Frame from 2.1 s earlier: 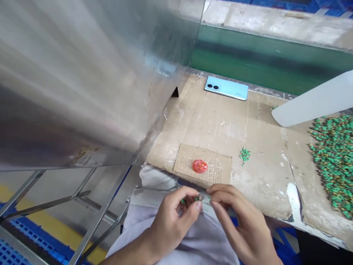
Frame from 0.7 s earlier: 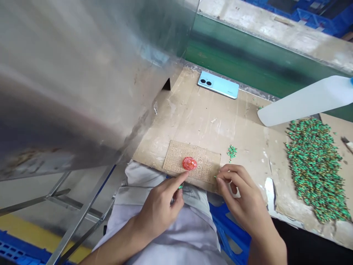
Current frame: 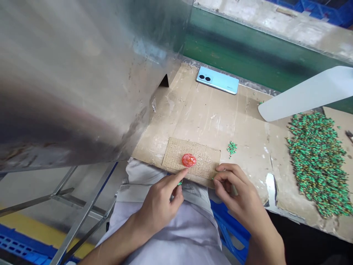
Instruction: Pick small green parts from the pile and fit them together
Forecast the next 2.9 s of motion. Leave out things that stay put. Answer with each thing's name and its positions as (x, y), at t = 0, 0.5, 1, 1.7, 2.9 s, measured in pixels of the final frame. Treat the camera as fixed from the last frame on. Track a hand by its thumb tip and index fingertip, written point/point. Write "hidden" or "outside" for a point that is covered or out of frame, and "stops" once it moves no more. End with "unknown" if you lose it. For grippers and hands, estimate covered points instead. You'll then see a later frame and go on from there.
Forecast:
green and gold part: (180, 184) (180, 184) (189, 196) (193, 201) (195, 211)
tiny green pin: (213, 178) (216, 178) (201, 194) (197, 203) (197, 211)
left hand: (178, 186)/(190, 168) (179, 188)/(189, 172) (189, 193)/(192, 188) (195, 201)/(195, 196) (196, 215)/(197, 212)
right hand: (215, 179)/(214, 183) (219, 178)/(217, 181) (204, 196)/(201, 200) (200, 198)/(200, 205) (198, 209)/(197, 218)

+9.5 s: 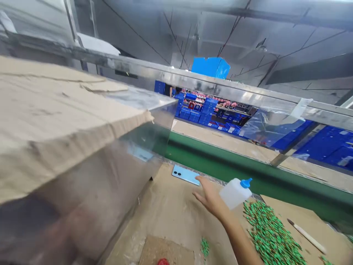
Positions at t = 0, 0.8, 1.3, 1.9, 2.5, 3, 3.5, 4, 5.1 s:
light blue smartphone: (186, 175) (188, 234) outside outside outside outside outside outside outside
right hand: (196, 196)/(195, 185) (191, 227)/(180, 213) outside outside outside outside outside outside outside

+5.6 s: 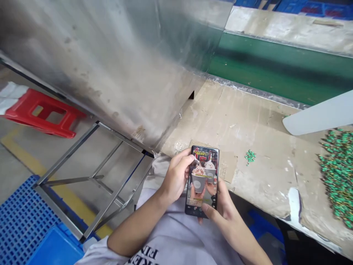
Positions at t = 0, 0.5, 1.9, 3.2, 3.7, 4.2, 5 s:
light blue smartphone: (202, 182) (198, 185) (194, 183) (194, 183) (194, 183) (197, 186) (243, 108)
left hand: (197, 155)/(201, 158) (190, 160)/(195, 160) (187, 157)/(194, 155) (188, 158)/(197, 154) (188, 158)/(195, 154) (189, 160)/(194, 157) (192, 166)/(192, 163)

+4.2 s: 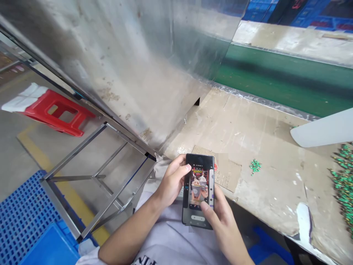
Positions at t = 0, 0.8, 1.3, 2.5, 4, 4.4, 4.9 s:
light blue smartphone: (199, 191) (248, 118) (234, 100) (245, 101) stops
green and gold part: hidden (183, 170) hidden hidden (207, 189) (199, 186) (188, 172)
tiny green pin: hidden hidden hidden hidden hidden (218, 191) (223, 168)
left hand: (192, 164)/(197, 162) (195, 170)/(195, 168) (178, 175)/(184, 177) (207, 153)/(202, 157) (222, 192)/(220, 195) (214, 189)/(212, 194) (198, 173)/(200, 172)
right hand: (201, 199)/(201, 178) (249, 130)/(245, 117) (234, 106)/(235, 97) (271, 184)/(268, 183) (228, 196)/(224, 193) (220, 195)/(218, 194) (227, 171)/(223, 173)

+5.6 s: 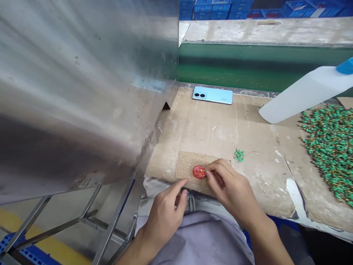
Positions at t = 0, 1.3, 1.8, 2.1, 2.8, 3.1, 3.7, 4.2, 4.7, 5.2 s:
green and gold part: hidden hidden hidden (175, 198) (194, 206) (196, 202) (196, 206) (199, 210) (200, 217) (204, 226)
tiny green pin: (205, 170) hidden hidden hidden (208, 204) (205, 199) (202, 202) (200, 209) (202, 216) (206, 226)
left hand: (185, 190)/(189, 181) (181, 192)/(188, 181) (181, 192)/(188, 181) (184, 195)/(188, 183) (195, 210)/(191, 209) (198, 205)/(196, 202) (201, 208)/(200, 202) (206, 214)/(202, 211) (206, 218)/(202, 218) (214, 235)/(207, 228)
right hand: (208, 172)/(205, 174) (227, 165)/(225, 168) (229, 168)/(229, 172) (233, 171)/(232, 174) (211, 207)/(208, 210) (208, 203)/(205, 202) (206, 204)/(203, 209) (203, 210)/(202, 217) (203, 214)/(203, 222) (204, 219)/(207, 231)

